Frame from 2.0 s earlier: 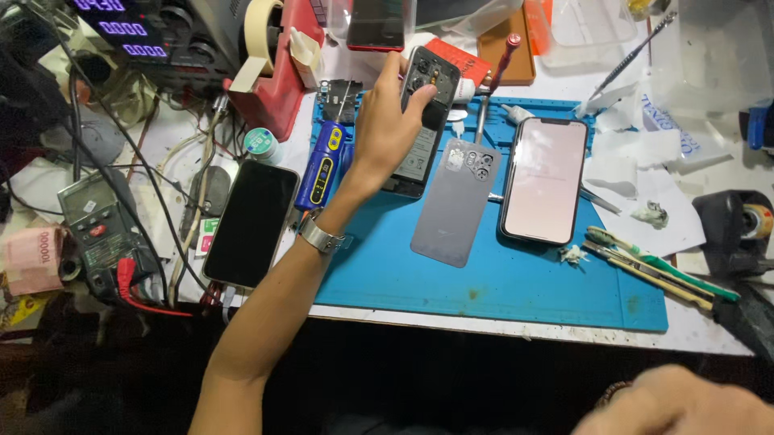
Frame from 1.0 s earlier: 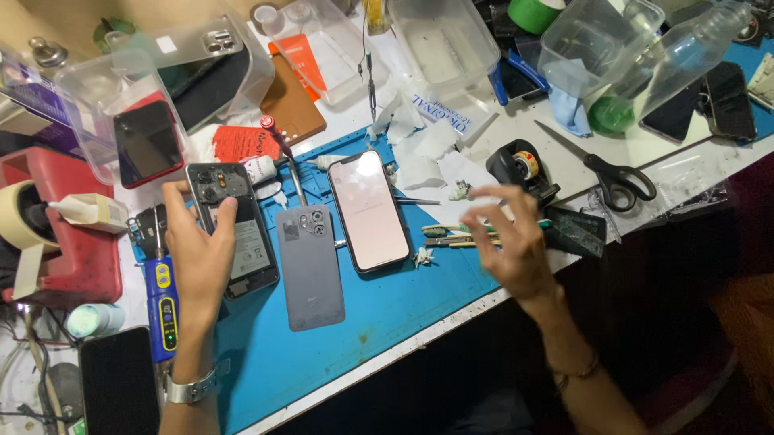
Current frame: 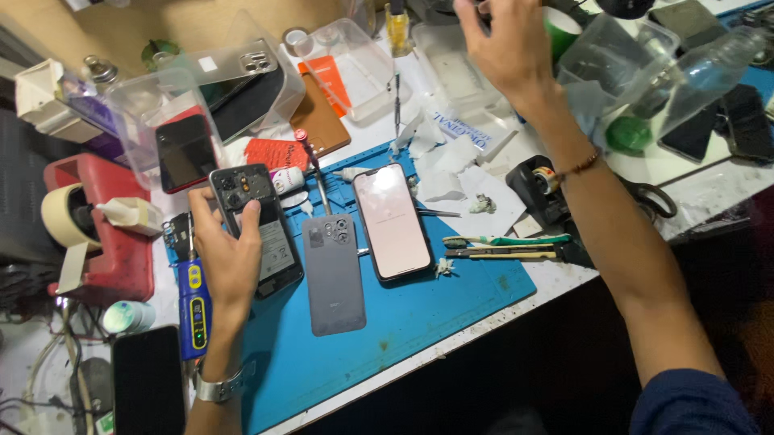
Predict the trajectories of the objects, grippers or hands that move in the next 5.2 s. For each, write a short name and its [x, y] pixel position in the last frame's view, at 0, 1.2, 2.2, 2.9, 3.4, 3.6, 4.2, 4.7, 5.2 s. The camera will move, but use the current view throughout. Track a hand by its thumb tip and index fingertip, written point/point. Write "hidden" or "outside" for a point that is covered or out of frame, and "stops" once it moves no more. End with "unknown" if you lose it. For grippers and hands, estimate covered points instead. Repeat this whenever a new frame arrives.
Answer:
opened phone with exposed battery: [258, 227] [272, 226] [205, 221] [236, 232] [234, 233] [235, 232] [237, 232] [229, 244] [226, 252]
left hand: [251, 209]/[228, 202] [277, 220]/[295, 198] [203, 213]/[236, 191] [241, 217]/[205, 191] [243, 222]/[203, 190] [244, 222]/[204, 190] [246, 221]/[210, 177] [209, 205]/[200, 191] [219, 203]/[212, 212]
right hand: [462, 6]/[476, 21] [382, 153]/[377, 152] [384, 153]/[382, 147] [382, 156]/[381, 153] [383, 156]/[382, 154] [383, 157]/[381, 155] [392, 148]/[391, 147] [398, 139]/[402, 139] [388, 150]/[391, 149]

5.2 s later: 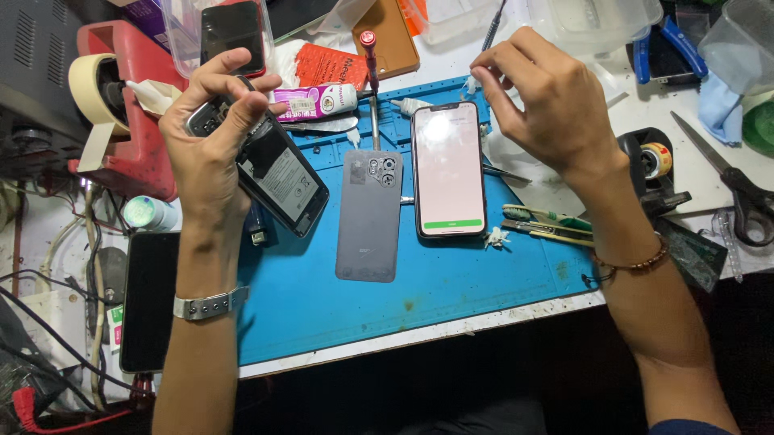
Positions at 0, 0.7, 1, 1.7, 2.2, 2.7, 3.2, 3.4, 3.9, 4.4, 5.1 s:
opened phone with exposed battery: [262, 161] [272, 142] [238, 130] [236, 133] [243, 136] [239, 135] [377, 233] [403, 266] [327, 189] [276, 154] [286, 156]
gray phone back cover: [369, 215] [369, 215] [361, 229] [341, 281] stops
smartphone with lit screen: [450, 169] [450, 169] [450, 169] [440, 173] [456, 163] [584, 111] [516, 148] [507, 151] [515, 150] [395, 217] [422, 206]
black phone case: hidden hidden hidden hidden hidden [541, 110] [481, 151] [475, 155] [476, 153] hidden hidden
left hand: [263, 95]/[253, 107] [290, 112]/[260, 54] [250, 103]/[210, 46] [250, 104]/[204, 45] [256, 106]/[211, 47] [254, 107]/[207, 47] [404, 236]/[435, 166] [432, 273]/[474, 214] [343, 173]/[358, 142] [282, 138]/[260, 52] [297, 143]/[274, 56]
right hand: [479, 77]/[483, 75] [424, 148]/[420, 137] [400, 168]/[380, 161] [401, 193]/[463, 116] [436, 216]/[476, 133] [563, 174]/[623, 70] [500, 200]/[540, 133] [488, 203]/[533, 132] [485, 202]/[532, 137] [381, 273]/[410, 208] [403, 248]/[449, 178]

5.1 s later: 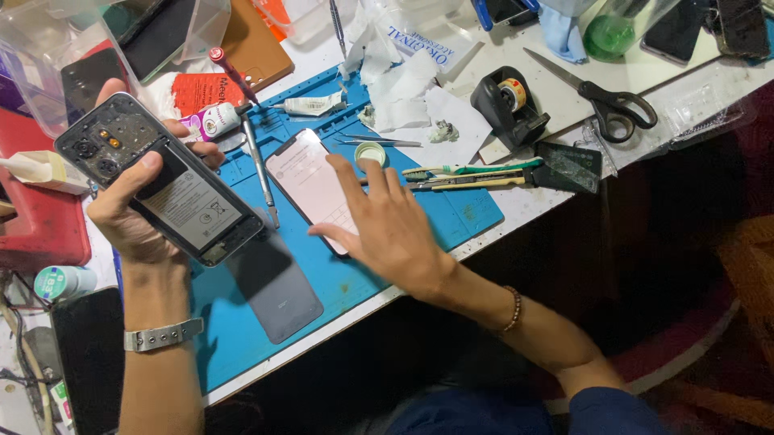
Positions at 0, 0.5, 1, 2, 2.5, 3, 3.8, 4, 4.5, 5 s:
opened phone with exposed battery: [160, 179] [150, 182] [143, 179] [141, 180] [139, 177] [136, 176] [136, 177] [138, 178] [149, 181] [158, 178]
smartphone with lit screen: [318, 190] [282, 205] stops
creased white paper sheet: [447, 133] [447, 133] [447, 133] [447, 133] [447, 133] [447, 133] [413, 31] [382, 27] [216, 70] [213, 209]
large crumpled white tissue: [402, 94] [395, 94] [515, 1] hidden hidden hidden hidden hidden hidden hidden
torn white tissue scraps: [369, 54] [369, 54] [369, 54] [369, 49] hidden hidden hidden hidden hidden outside
left hand: [157, 162]/[117, 89] [144, 165]/[112, 87] [137, 162]/[103, 87] [132, 160]/[99, 86] [130, 159]/[93, 85] [125, 156]/[82, 86] [125, 156]/[86, 87] [127, 159]/[92, 88] [146, 164]/[161, 101] [158, 162]/[177, 104]
right hand: [312, 233]/[333, 157] [407, 113]/[413, 82] outside [393, 61]/[360, 15] unknown

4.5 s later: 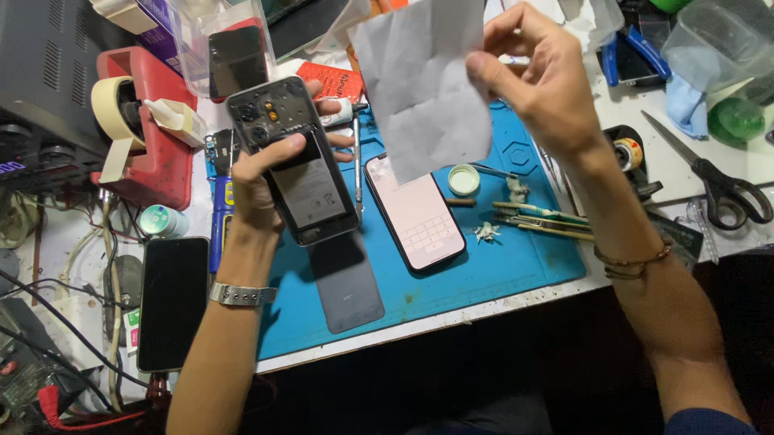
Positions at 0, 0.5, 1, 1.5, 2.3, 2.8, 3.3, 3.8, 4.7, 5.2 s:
opened phone with exposed battery: [294, 161] [298, 160] [297, 163] [297, 168] [291, 127] [299, 150] [311, 155] [312, 174] [316, 179] [308, 172]
creased white paper sheet: [423, 87] [376, 211] [377, 240] [377, 254] [318, 239] [224, 271] [250, 289] [262, 312] [149, 271] [149, 271]
left hand: [303, 147]/[321, 94] [309, 147]/[329, 99] [310, 149]/[327, 102] [308, 153]/[329, 103] [303, 144]/[335, 127] [301, 171]/[327, 131] [321, 159]/[341, 106] [319, 161]/[342, 110] [325, 164]/[346, 111] [318, 154]/[338, 120]
right hand: [472, 69]/[483, 61] [417, 184]/[430, 168] [418, 211]/[429, 194] [418, 227]/[430, 210] [341, 219]/[339, 182] [229, 256]/[232, 229] [261, 269]/[269, 244] [271, 293]/[274, 277] [364, 204]/[366, 202] [382, 264]/[425, 184]

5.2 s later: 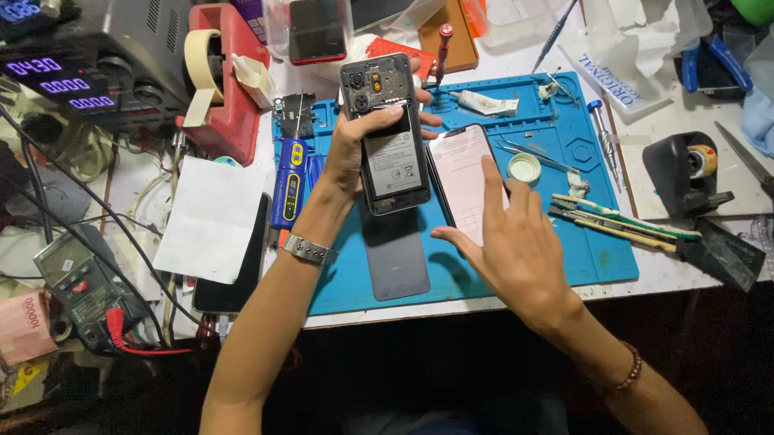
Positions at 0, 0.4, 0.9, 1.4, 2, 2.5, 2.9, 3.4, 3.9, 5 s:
opened phone with exposed battery: [386, 134] [380, 130] [381, 131] [379, 129] [377, 129] [399, 143] [436, 151] [437, 141] [412, 129] [402, 119]
smartphone with lit screen: [466, 181] [464, 179] [462, 175] [461, 175] [480, 167] [536, 74] [519, 74] [521, 87] [510, 64] [500, 91]
left hand: [402, 115]/[420, 86] [394, 111]/[421, 97] [395, 111]/[416, 94] [392, 108]/[412, 85] [389, 104]/[409, 85] [409, 124]/[404, 110] [452, 143]/[430, 108] [450, 134]/[430, 89] [415, 116]/[406, 90] [407, 107]/[396, 75]
right hand: [437, 237]/[492, 162] [448, 225]/[485, 147] [453, 226]/[489, 153] [448, 231]/[489, 138] [462, 210]/[497, 145] [605, 31]/[519, 60] [537, 57]/[498, 65] [556, 52]/[506, 65] [528, 118]/[515, 52] [520, 108]/[494, 86]

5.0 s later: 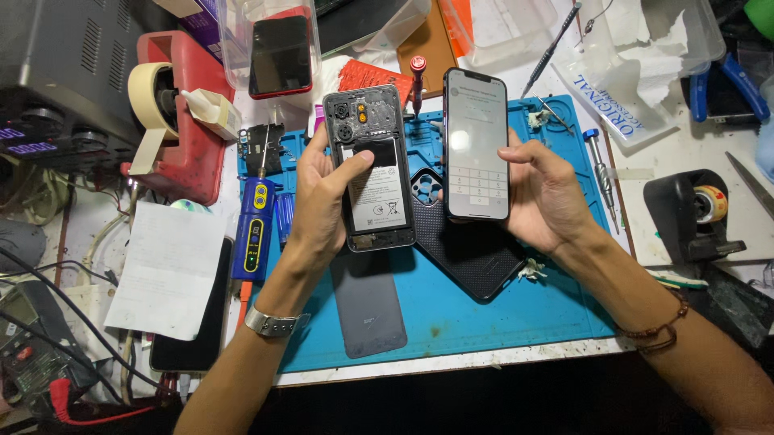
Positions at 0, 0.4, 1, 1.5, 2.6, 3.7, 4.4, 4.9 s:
opened phone with exposed battery: [370, 168] [379, 185] [386, 188] stops
smartphone with lit screen: [476, 145] [475, 143] [456, 146] [452, 140] [468, 133] [474, 167] [465, 129] [465, 133]
left hand: [373, 157]/[363, 116] [392, 176]/[381, 133] [387, 175]/[366, 154] stops
right hand: [501, 161]/[476, 123] [499, 163]/[472, 115] [486, 166]/[452, 117] [489, 166]/[454, 114] [493, 164]/[465, 117] [505, 164]/[490, 149] [486, 197]/[469, 112] [467, 222]/[471, 118]

